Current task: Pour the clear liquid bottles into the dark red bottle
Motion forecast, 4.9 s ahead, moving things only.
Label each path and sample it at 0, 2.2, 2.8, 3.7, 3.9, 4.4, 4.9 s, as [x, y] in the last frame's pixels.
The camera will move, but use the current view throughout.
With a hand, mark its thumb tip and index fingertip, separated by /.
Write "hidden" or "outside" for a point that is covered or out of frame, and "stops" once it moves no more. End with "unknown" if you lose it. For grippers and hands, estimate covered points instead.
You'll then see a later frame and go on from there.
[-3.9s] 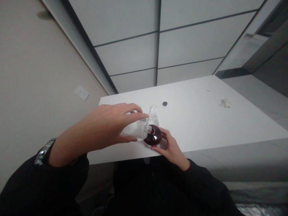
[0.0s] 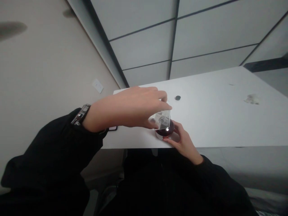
left hand: [155, 124]/[163, 114] [155, 126]/[157, 112] [150, 124]/[164, 110] [162, 122]/[165, 113] [157, 124]/[161, 114] [154, 123]/[156, 112] [155, 114]/[156, 116]

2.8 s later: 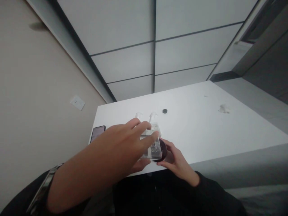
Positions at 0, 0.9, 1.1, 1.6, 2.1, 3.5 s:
small clear square bottle: [150, 146] [159, 147] [154, 147] [152, 154] [155, 155] [161, 149]
left hand: [143, 155]/[157, 137] [156, 155]/[158, 142] [151, 157]/[153, 142] [147, 156]/[148, 141] [147, 145]/[148, 145] [160, 158]/[163, 146]
right hand: [156, 164]/[158, 140] [157, 163]/[158, 139] [157, 162]/[158, 140] [162, 160]/[163, 144] unknown

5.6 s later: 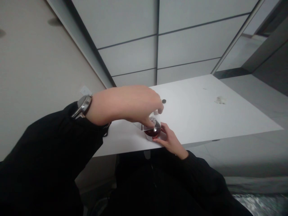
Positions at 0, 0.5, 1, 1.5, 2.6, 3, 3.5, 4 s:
small clear square bottle: [153, 120] [139, 117] [153, 118] [157, 121] [150, 114] [132, 113] [131, 124] [132, 121]
left hand: [155, 124]/[155, 119] [141, 123]/[150, 112] [152, 125]/[157, 117] [159, 124]/[158, 121] [153, 121]/[155, 112] [139, 121]/[145, 106] [130, 129]/[126, 119] [137, 138]/[130, 122]
right hand: [151, 140]/[154, 122] [153, 139]/[155, 121] [152, 139]/[155, 121] [153, 138]/[155, 121] [153, 139]/[155, 121] [153, 141]/[158, 119] [192, 115]/[191, 112] [158, 122]/[153, 106]

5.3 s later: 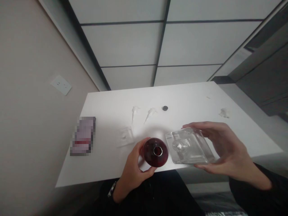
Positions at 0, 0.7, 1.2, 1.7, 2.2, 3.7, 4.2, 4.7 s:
large clear square bottle: [191, 146] [185, 151] [185, 151] [186, 150] [186, 152] [186, 151] [190, 151] [189, 151]
right hand: [189, 161]/[192, 125] [184, 166]/[175, 136] [184, 167]/[175, 137] [186, 170]/[176, 136] [187, 168]/[176, 137] [188, 173]/[172, 139] [191, 167]/[173, 138] [192, 166]/[173, 138]

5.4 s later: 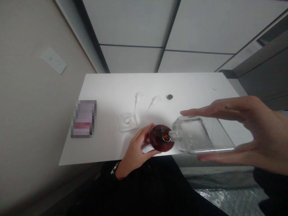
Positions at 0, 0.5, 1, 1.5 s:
right hand: [197, 156]/[199, 115] [195, 151]/[182, 116] [195, 145]/[178, 121] [193, 150]/[173, 120]

